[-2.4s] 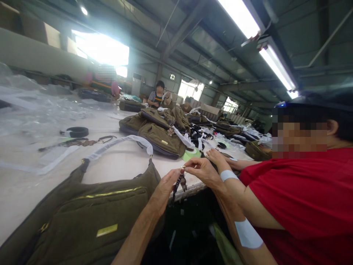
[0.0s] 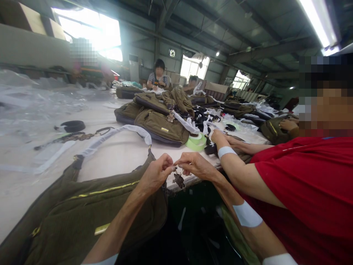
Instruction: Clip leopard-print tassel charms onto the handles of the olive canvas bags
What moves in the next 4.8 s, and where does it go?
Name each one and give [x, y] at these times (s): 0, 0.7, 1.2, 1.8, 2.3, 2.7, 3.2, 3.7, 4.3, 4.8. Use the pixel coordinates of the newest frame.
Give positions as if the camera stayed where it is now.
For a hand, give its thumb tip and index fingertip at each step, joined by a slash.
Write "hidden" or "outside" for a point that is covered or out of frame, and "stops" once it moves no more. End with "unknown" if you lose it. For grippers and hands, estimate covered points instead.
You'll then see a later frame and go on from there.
leopard-print tassel charm: [178, 179] [181, 173] [177, 171] [176, 178] [167, 174] [167, 175] [166, 175] [165, 175] [163, 177] [164, 174]
left hand: [175, 167]/[173, 166] [179, 160]/[175, 160] [178, 162]/[180, 166] [176, 161]/[179, 163] [169, 163]/[170, 163] [168, 163]/[169, 164] [167, 162]/[169, 162] [165, 160]/[167, 162] [164, 162]/[166, 163] [162, 159]/[165, 161]
right hand: [182, 157]/[179, 156] [182, 169]/[182, 159] [179, 162]/[178, 158] [179, 160]/[178, 161] [168, 167]/[169, 158] [168, 167]/[168, 159] [168, 165]/[166, 157] [167, 165]/[164, 157] [165, 164]/[162, 159] [164, 166]/[160, 156]

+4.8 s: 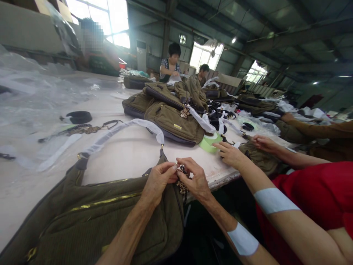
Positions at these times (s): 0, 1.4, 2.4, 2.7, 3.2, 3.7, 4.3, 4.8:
leopard-print tassel charm: [181, 184] [180, 184] [180, 185] [180, 183] [177, 166] [172, 163] stops
left hand: [180, 166]/[181, 167] [180, 166]/[180, 166] [180, 164]/[180, 167] [181, 163]/[181, 165] [177, 148]/[177, 152] [173, 146]/[172, 149] [172, 150]/[173, 149] [173, 153]/[172, 149]
right hand: [181, 172]/[176, 160] [180, 171]/[174, 161] [179, 170]/[175, 159] [179, 168]/[176, 158] [174, 154]/[173, 145] [168, 151]/[168, 145] [170, 148]/[168, 147] [171, 147]/[172, 147]

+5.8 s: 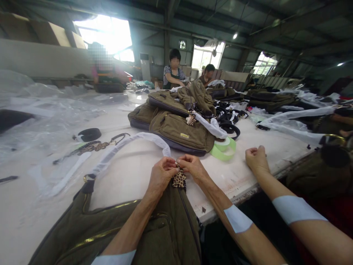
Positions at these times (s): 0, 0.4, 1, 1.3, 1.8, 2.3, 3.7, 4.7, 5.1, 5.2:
leopard-print tassel charm: [179, 178] [179, 175] [179, 170] [176, 169] [173, 165] [172, 163] [179, 170] [182, 170] stops
left hand: [180, 170]/[176, 164] [171, 162]/[168, 160] [173, 164]/[173, 161] [172, 164]/[172, 160] [172, 164]/[172, 163] [172, 166]/[172, 165] [173, 166]/[173, 163] [175, 173]/[176, 159] stops
right hand: [177, 160]/[179, 162] [176, 160]/[179, 162] [174, 158]/[175, 160] [174, 157]/[175, 160] [173, 158]/[173, 160] [173, 160]/[173, 162] [174, 158]/[177, 161] [181, 170]/[178, 160] stops

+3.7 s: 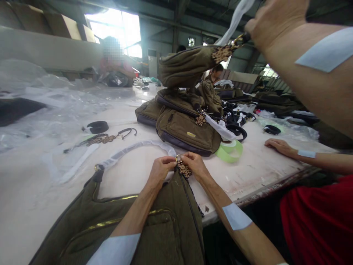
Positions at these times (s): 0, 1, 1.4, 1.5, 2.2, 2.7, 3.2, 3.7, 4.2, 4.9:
leopard-print tassel charm: [184, 168] [187, 168] [185, 169] [187, 171] [187, 170] [182, 175] [178, 174] [178, 173] [180, 173] [183, 169]
olive canvas bag: [131, 228] [130, 227] [129, 228] [129, 228] [131, 226] [129, 229] [128, 232] [127, 233] [129, 230] [132, 220]
left hand: [179, 163]/[178, 160] [180, 170]/[182, 156] [179, 170]/[182, 157] [179, 170]/[183, 157] [179, 169]/[183, 156] [180, 165]/[177, 162] [180, 167]/[178, 157] [179, 165]/[178, 155] [178, 162]/[177, 155] [176, 161]/[177, 153]
right hand: [180, 156]/[182, 159] [186, 168]/[184, 157] [186, 168]/[183, 156] [184, 168]/[183, 157] [186, 166]/[184, 166] [181, 172]/[181, 171] [183, 169]/[183, 166] [183, 161]/[180, 165] [179, 162]/[181, 167] [184, 163]/[182, 164]

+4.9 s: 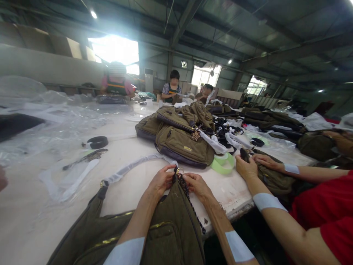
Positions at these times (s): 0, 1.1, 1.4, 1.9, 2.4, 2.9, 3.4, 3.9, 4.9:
leopard-print tassel charm: [183, 182] [185, 185] [172, 186] [177, 184] [182, 180] [182, 180] stops
left hand: [176, 174]/[176, 167] [178, 174]/[176, 171] [180, 174]/[177, 174] [181, 182]/[179, 173] [180, 178]/[178, 172] [178, 177]/[175, 170] [178, 178]/[175, 169] [179, 178]/[177, 169] [177, 176]/[176, 163]
right hand: [183, 176]/[181, 178] [216, 161]/[214, 163] [179, 182]/[183, 185] [186, 176]/[185, 176] [182, 172]/[184, 175] [186, 169]/[185, 170] [185, 176]/[183, 177] [189, 172]/[187, 173] [188, 176]/[186, 171]

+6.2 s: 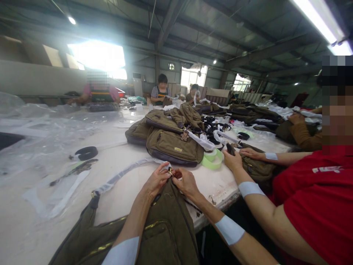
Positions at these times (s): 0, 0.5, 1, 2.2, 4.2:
leopard-print tassel charm: [175, 177] [176, 182] [174, 184] [153, 180] hidden
olive canvas bag: [129, 239] [130, 239] [133, 234] [114, 250] [117, 246]
left hand: [172, 175]/[169, 163] [172, 175]/[169, 164] [168, 172]/[166, 166] [150, 179]/[147, 176] [154, 178]/[149, 174]
right hand: [173, 177]/[172, 175] [174, 173]/[175, 176] [175, 179]/[176, 176] [155, 173]/[151, 174] [114, 154]/[116, 155]

